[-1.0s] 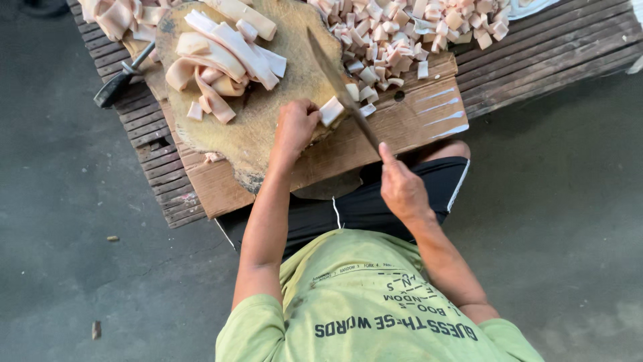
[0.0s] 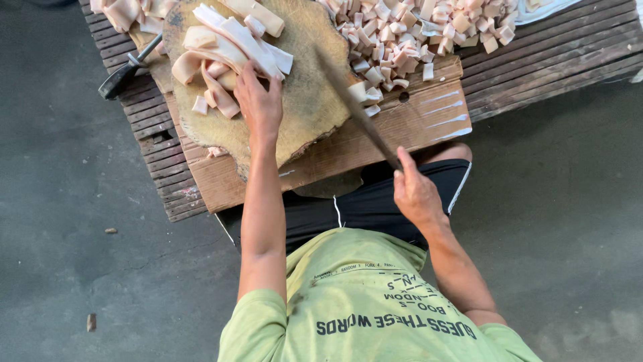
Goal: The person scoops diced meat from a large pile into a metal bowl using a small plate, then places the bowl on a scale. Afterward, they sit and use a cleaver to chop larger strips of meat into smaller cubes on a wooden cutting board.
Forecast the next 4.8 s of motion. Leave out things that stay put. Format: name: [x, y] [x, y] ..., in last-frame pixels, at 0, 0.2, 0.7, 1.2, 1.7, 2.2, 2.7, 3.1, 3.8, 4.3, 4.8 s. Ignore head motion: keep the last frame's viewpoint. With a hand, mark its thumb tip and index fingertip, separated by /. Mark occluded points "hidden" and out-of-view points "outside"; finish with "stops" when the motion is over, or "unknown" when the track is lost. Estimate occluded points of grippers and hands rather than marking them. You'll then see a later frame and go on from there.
long cleaver knife: [359, 111] [391, 81] [383, 79] [384, 84] [389, 84] [364, 85] [360, 87] [341, 93] [352, 88] [347, 99] [377, 94]
flat white strip of meat: [273, 56] [275, 55] [277, 49] [285, 63] [328, 105] [331, 105] [326, 106] [333, 105] [333, 107] hidden hidden
left hand: [278, 78]/[255, 62] [283, 63]/[246, 51] [279, 62]/[251, 43] [281, 91]/[274, 57] [319, 131]/[315, 109] [308, 129]/[311, 108] [310, 128]/[309, 111] [319, 124]/[317, 111] [326, 122]/[323, 105] [275, 112]/[257, 88] [226, 106]/[205, 90]
right hand: [397, 173]/[402, 146] [408, 155]/[415, 131] [402, 151]/[407, 127] [399, 151]/[406, 125] [409, 161]/[417, 137] [396, 164]/[400, 140] [394, 161]/[396, 136] [386, 166]/[385, 141] [393, 169]/[396, 145] [383, 175]/[386, 151] [403, 167]/[408, 143]

